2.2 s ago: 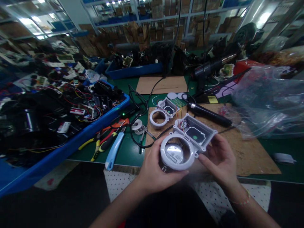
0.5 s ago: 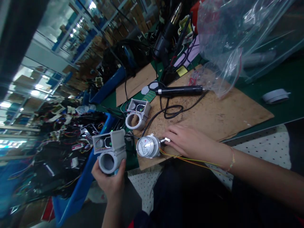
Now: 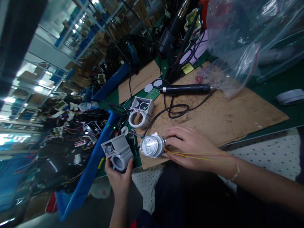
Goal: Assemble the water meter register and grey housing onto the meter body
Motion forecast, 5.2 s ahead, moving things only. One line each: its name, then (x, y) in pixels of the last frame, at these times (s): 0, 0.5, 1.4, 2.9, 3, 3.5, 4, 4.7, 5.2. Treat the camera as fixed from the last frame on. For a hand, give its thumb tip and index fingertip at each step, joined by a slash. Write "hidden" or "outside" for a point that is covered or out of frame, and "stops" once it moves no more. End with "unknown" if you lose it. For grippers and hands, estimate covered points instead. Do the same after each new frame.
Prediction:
left hand: (132, 161)/(109, 157) (152, 165)/(139, 139) (160, 160)/(157, 134) (160, 159)/(153, 131) (159, 159)/(152, 131) (156, 158)/(152, 132) stops
right hand: (167, 156)/(167, 146) (164, 159)/(167, 143) (165, 158)/(166, 141) (164, 157)/(165, 145) (165, 154)/(167, 147) (170, 150)/(170, 150) (168, 153)/(168, 151) stops

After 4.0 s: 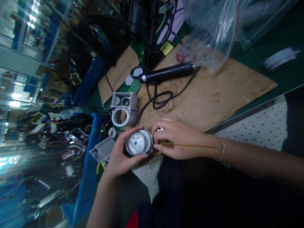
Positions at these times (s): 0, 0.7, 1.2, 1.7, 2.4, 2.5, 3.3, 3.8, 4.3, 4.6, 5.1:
left hand: (148, 155)/(137, 130) (147, 155)/(137, 130) (145, 155)/(136, 130) (146, 155)/(136, 131) (149, 155)/(135, 131) (149, 155)/(133, 131) (154, 153)/(142, 130) (158, 155)/(141, 131) (152, 156)/(141, 130) (150, 156)/(140, 130) (152, 159)/(138, 128)
right hand: (156, 147)/(157, 145) (155, 146)/(156, 144) (156, 146)/(156, 145) (153, 152)/(157, 151) (152, 152)/(155, 151) (152, 152)/(156, 151) (152, 152)/(156, 151) (150, 153)/(155, 151) (153, 150)/(158, 149) (154, 139)/(157, 140) (156, 149)/(152, 131)

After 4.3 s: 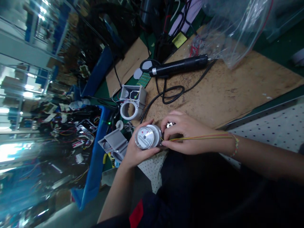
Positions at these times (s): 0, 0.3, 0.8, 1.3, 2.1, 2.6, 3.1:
round water meter register with wires: (148, 137) (148, 137) (148, 137) (148, 137) (126, 140) (108, 158) (122, 170)
chrome metal meter body: (162, 132) (161, 133) (161, 132) (164, 132) (156, 136) (142, 136) (142, 136)
left hand: (160, 150)/(149, 123) (158, 150)/(149, 124) (160, 153)/(147, 121) (160, 149)/(150, 123) (140, 155)/(130, 124) (122, 172)/(117, 137) (144, 183)/(120, 150)
right hand: (163, 143)/(168, 143) (165, 133)/(167, 134) (165, 143)/(161, 125) (165, 139)/(162, 128) (160, 144)/(161, 132) (123, 165)/(113, 143) (113, 159)/(122, 156)

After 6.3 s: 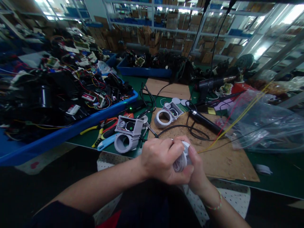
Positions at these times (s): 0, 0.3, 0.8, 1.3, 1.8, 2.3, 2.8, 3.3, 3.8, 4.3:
round water meter register with wires: (181, 157) (182, 153) (181, 154) (174, 149) (174, 147) (173, 147) (171, 148) (172, 150) (175, 153) (176, 162)
left hand: (190, 165)/(179, 150) (190, 160)/(181, 147) (186, 160)/(179, 144) (176, 145)/(174, 141) (162, 132)/(166, 136) (166, 144)/(159, 153) (167, 143)/(162, 151) (166, 151)/(163, 156) (172, 156)/(162, 162) (173, 160)/(161, 170)

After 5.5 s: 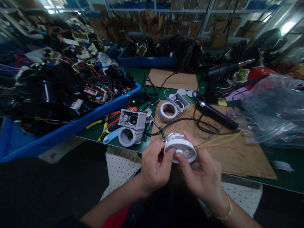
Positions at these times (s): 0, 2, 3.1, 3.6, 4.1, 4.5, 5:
round water meter register with wires: (180, 150) (197, 165) (202, 152) (192, 144) (183, 144) (186, 140) (185, 142)
left hand: (171, 151)/(169, 154) (195, 162)/(192, 158) (209, 157)/(193, 138) (192, 137)/(186, 138) (180, 125)/(184, 141) (178, 134)/(171, 134) (179, 137)/(171, 146)

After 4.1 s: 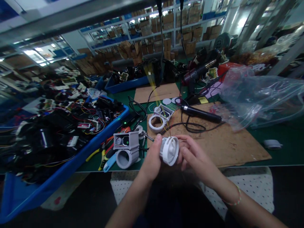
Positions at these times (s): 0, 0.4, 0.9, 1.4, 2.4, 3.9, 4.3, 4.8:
round water meter register with wires: (169, 151) (172, 146) (170, 149) (171, 142) (174, 183) (170, 150) stops
chrome metal meter body: (173, 145) (173, 145) (173, 145) (173, 145) (173, 145) (188, 150) (188, 150) (186, 150)
left hand: (161, 135)/(172, 148) (160, 144)/(158, 144) (164, 146)/(161, 156) (163, 145)/(164, 151) (171, 182)/(174, 166) (170, 160)/(171, 139) (169, 160)/(169, 139) (170, 161)/(168, 138)
right hand: (178, 149)/(173, 140) (173, 146)/(171, 134) (170, 150)/(170, 134) (172, 149)/(175, 133) (183, 185)/(174, 176) (190, 165)/(186, 163) (188, 164)/(187, 166) (187, 168)/(187, 168)

